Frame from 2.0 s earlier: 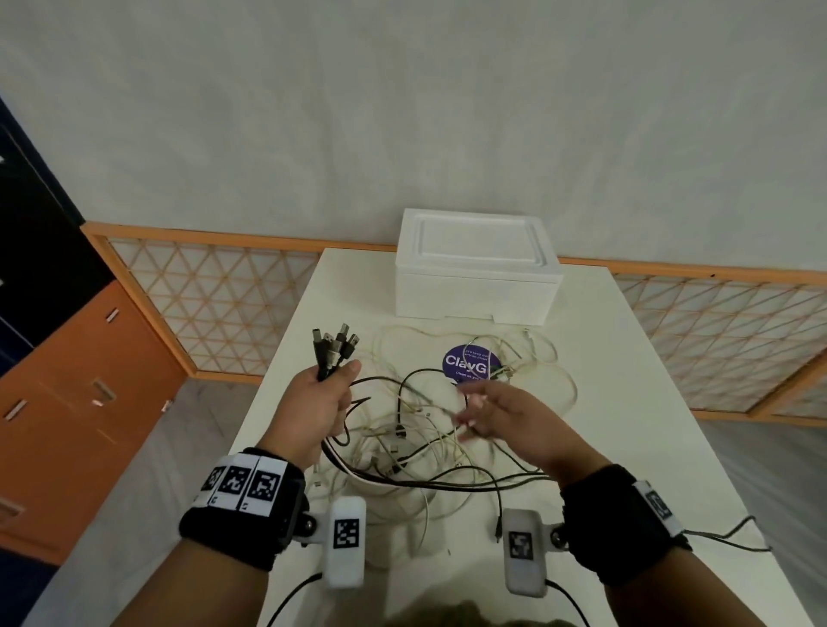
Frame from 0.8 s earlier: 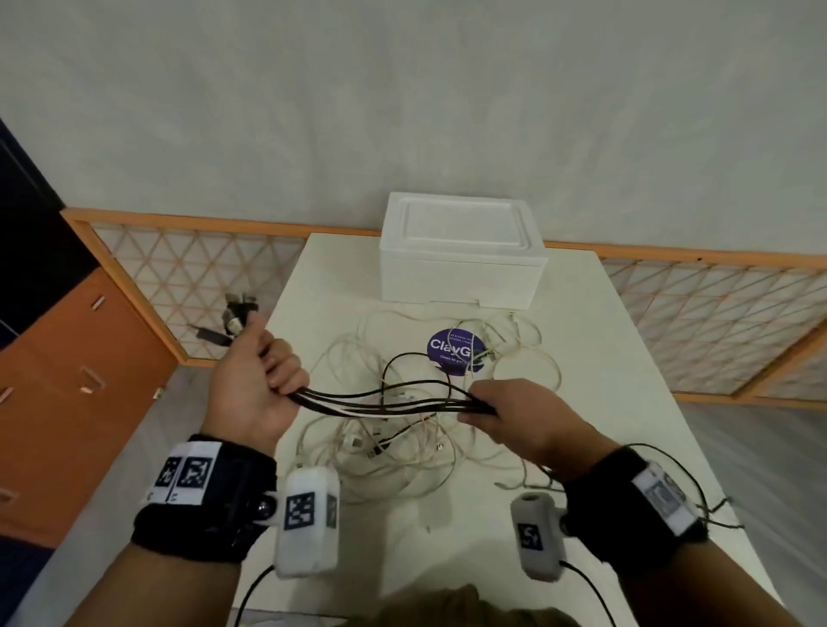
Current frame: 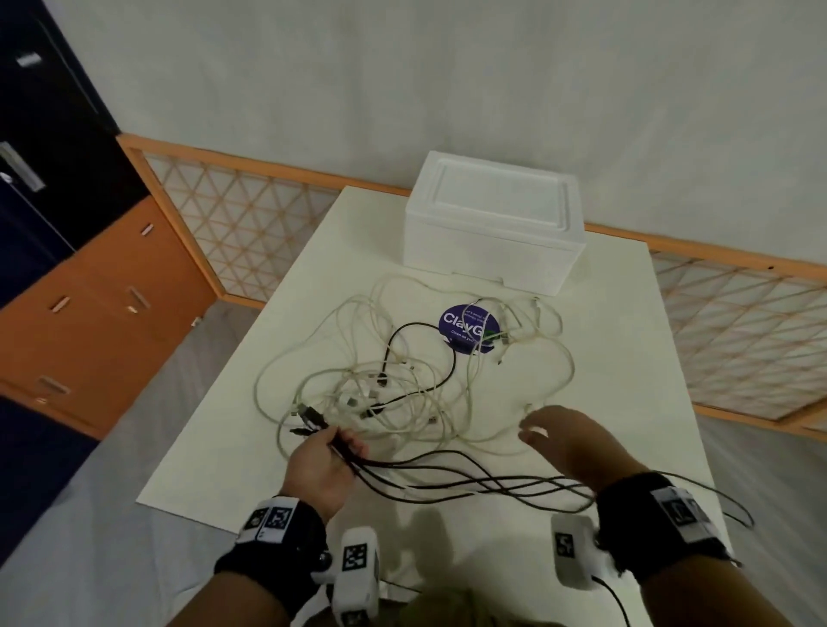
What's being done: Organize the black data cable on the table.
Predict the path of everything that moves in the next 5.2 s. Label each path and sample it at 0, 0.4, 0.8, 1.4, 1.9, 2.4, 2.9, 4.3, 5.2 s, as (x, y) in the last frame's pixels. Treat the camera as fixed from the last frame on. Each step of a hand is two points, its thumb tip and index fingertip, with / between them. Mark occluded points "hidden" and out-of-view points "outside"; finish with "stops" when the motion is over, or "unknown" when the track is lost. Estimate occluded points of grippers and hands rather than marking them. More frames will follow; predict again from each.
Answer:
bundle of black data cables: (394, 481) (375, 462) (358, 450) (389, 399) (401, 391) (411, 367) (365, 382) (365, 451) (388, 421)
short black data cable: (437, 328) (437, 328) (416, 320) (410, 327) (429, 288) (395, 304) (413, 341) hidden hidden
white data cable: hidden hidden hidden hidden hidden hidden hidden (478, 357) (461, 323)
left hand: (338, 430)/(341, 432) (334, 405)/(336, 407) (332, 387)/(340, 388) (365, 331)/(370, 335) (385, 320)/(383, 326) (394, 295)/(414, 301) (291, 314)/(298, 327) (313, 372)/(312, 392) (368, 339)/(378, 336)
right hand: (516, 432)/(521, 434) (420, 360)/(397, 359) (394, 357)/(391, 359) (427, 329)/(423, 331) (440, 293)/(438, 297) (383, 295)/(411, 313) (500, 292)/(543, 339) (525, 381)/(516, 378) (511, 311)/(503, 311)

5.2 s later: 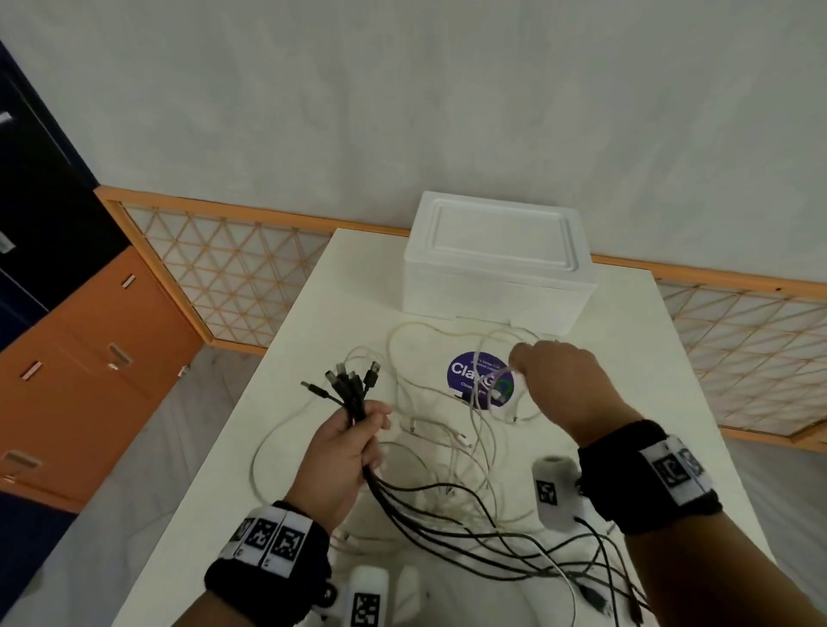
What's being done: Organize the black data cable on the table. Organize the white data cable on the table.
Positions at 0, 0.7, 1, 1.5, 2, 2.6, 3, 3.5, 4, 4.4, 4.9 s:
bundle of black data cables: (407, 517) (403, 519) (366, 522) (404, 574) (389, 546) (421, 542) (459, 550) (427, 541) (455, 509) (449, 506) (435, 526)
white data cable: (478, 388) (414, 455) (429, 443) (445, 444) (444, 426) (464, 324) (549, 351) (577, 326) (577, 385) (522, 399) (589, 311)
left hand: (376, 417)/(388, 413) (350, 388)/(353, 422) (289, 415)/(298, 439) (432, 431)/(440, 431) (302, 400)/(321, 404) (374, 370)/(392, 371) (483, 434)/(476, 413) (406, 436)/(400, 423) (477, 376)/(461, 383) (467, 402)/(443, 402) (390, 418)/(371, 415)
right hand: (532, 371)/(523, 371) (433, 460)/(458, 473) (518, 428)/(523, 435) (423, 439)/(442, 428) (540, 397)/(549, 407) (514, 392)/(512, 408) (530, 336)/(515, 344) (677, 270)/(677, 253) (504, 324)/(476, 376) (471, 355)/(463, 381) (658, 265)/(633, 266)

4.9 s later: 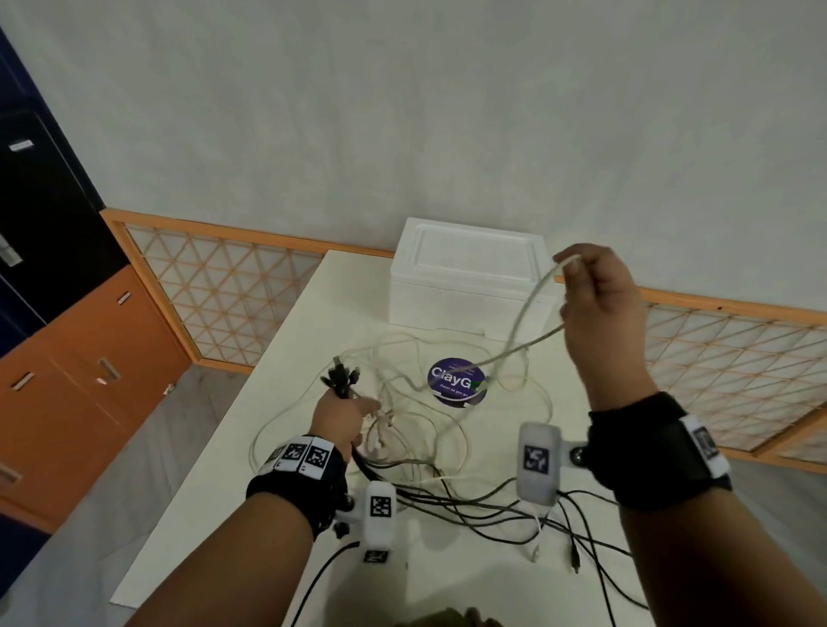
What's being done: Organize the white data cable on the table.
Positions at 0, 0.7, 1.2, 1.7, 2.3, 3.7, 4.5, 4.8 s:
bundle of black data cables: (413, 498) (382, 538) (381, 472) (389, 533) (404, 556) (383, 487) (357, 483) (354, 473)
white data cable: (532, 300) (524, 428) (680, 555) (486, 531) hidden hidden hidden hidden
white data cable: hidden hidden hidden (458, 405) (465, 404) (413, 434) (399, 384) (340, 374)
left hand: (375, 405)/(359, 401) (322, 445)/(326, 444) (353, 365)/(357, 393) (298, 458)/(287, 484) (326, 455)/(323, 482) (317, 381)/(335, 397) (393, 400)/(382, 403) (369, 372)/(353, 378)
right hand: (573, 260)/(554, 259) (614, 387)/(618, 388) (409, 528)/(400, 496) (518, 576)/(548, 562) (501, 422)/(477, 398) (445, 452)/(458, 444) (379, 358)/(385, 365) (375, 413)/(390, 429)

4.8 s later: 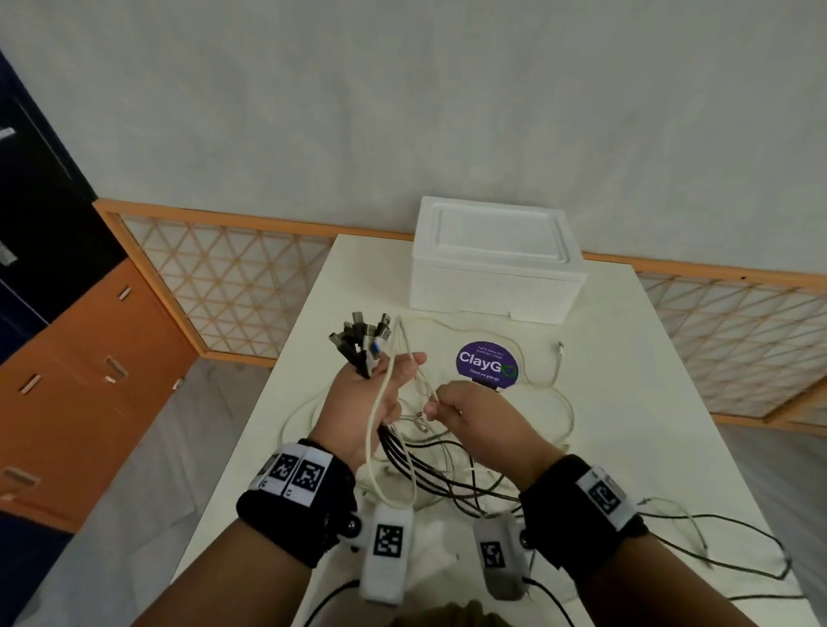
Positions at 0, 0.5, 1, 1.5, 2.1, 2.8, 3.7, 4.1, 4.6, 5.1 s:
bundle of black data cables: (413, 472) (430, 495) (423, 506) (421, 447) (401, 540) (386, 561) (402, 452) (432, 470) (438, 462) (416, 484)
white data cable: (390, 368) (573, 282) (582, 277) (652, 450) (489, 502) hidden hidden hidden hidden hidden
white data cable: (406, 451) (406, 451) (406, 451) (406, 451) (406, 451) (384, 467) (435, 383) (479, 360) (488, 348) (509, 274)
left hand: (417, 364)/(405, 372) (435, 406)/(427, 405) (401, 395)/(396, 405) (404, 347)/(414, 395) (326, 481)/(316, 494) (338, 466)/(333, 484) (321, 342)/(334, 372) (444, 383)/(410, 378) (453, 371)/(416, 370) (397, 394)/(380, 394)
right hand: (424, 406)/(440, 422) (583, 240)/(565, 251) (691, 241)/(675, 241) (416, 480)/(419, 442) (523, 521)/(533, 506) (393, 493)/(394, 492) (480, 407)/(481, 422) (462, 339)/(448, 341) (448, 358)/(445, 345) (606, 251)/(587, 250)

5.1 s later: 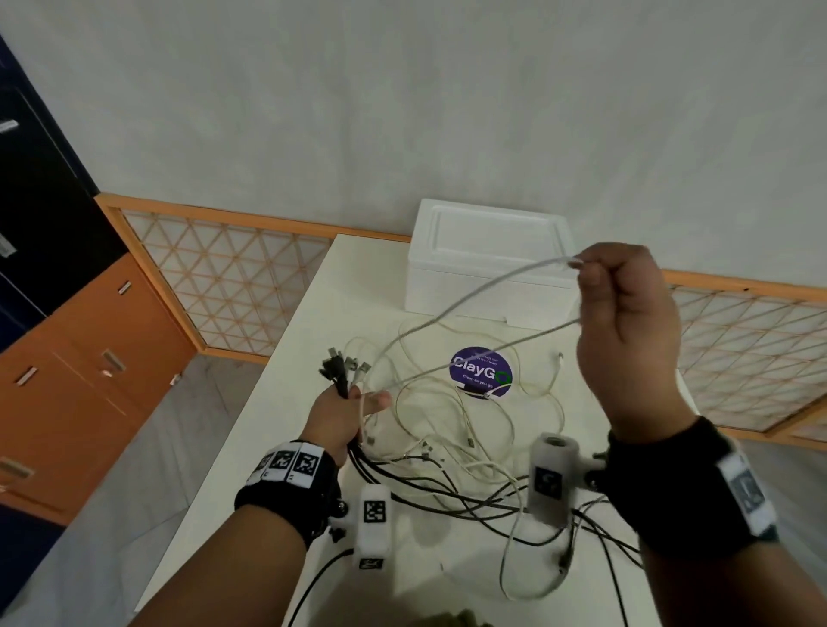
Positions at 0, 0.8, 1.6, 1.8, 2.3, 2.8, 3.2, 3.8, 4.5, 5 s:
bundle of black data cables: (401, 491) (407, 472) (374, 516) (367, 524) (358, 530) (345, 531) (343, 526) (356, 459) (418, 465) (434, 474)
white data cable: (498, 281) (440, 445) (587, 406) (585, 420) (584, 417) (576, 419) (578, 426) hidden hidden hidden
thin off-white data cable: (420, 356) (420, 356) (420, 356) (420, 356) (400, 381) (391, 386) (346, 426) (431, 398) (466, 306) (493, 382)
left hand: (385, 399)/(367, 398) (365, 343)/(374, 366) (305, 432)/(307, 434) (313, 439)/(310, 446) (311, 440)/(305, 452) (298, 449)/(291, 460) (306, 431)/(306, 439) (269, 379)/(257, 392) (452, 353)/(448, 359) (432, 325)/(444, 323)
right hand: (592, 261)/(571, 259) (445, 426)/(454, 360) (482, 539)/(502, 515) (453, 473)/(482, 490) (380, 459)/(375, 456) (362, 457)/(348, 449) (371, 421)/(363, 423) (500, 444)/(507, 452) (428, 334)/(451, 337) (503, 375)/(499, 381)

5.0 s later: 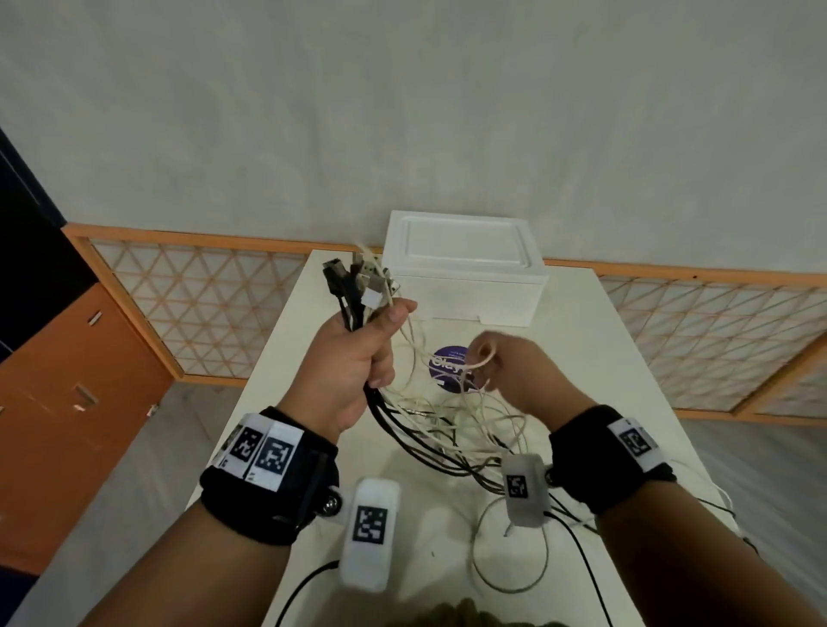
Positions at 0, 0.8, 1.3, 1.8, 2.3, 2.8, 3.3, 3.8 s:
bundle of black data cables: (413, 446) (455, 472) (449, 476) (470, 412) (405, 379) (501, 358) (454, 315) (453, 115)
thin off-white data cable: (465, 368) (538, 349) (597, 298) (570, 375) (490, 394) (519, 422) (496, 392) (476, 303)
left hand: (402, 312)/(413, 310) (430, 352)/(409, 369) (394, 357)/(377, 375) (480, 304)/(461, 337) (309, 243)/(310, 267) (538, 423)/(525, 363) (422, 322)/(421, 310) (411, 78)/(419, 34)
right hand: (474, 361)/(470, 366) (559, 317)/(567, 315) (684, 295)/(681, 296) (452, 463)/(446, 400) (520, 408)/(538, 409) (498, 368)/(502, 367) (538, 337)/(555, 358) (520, 414)/(531, 417)

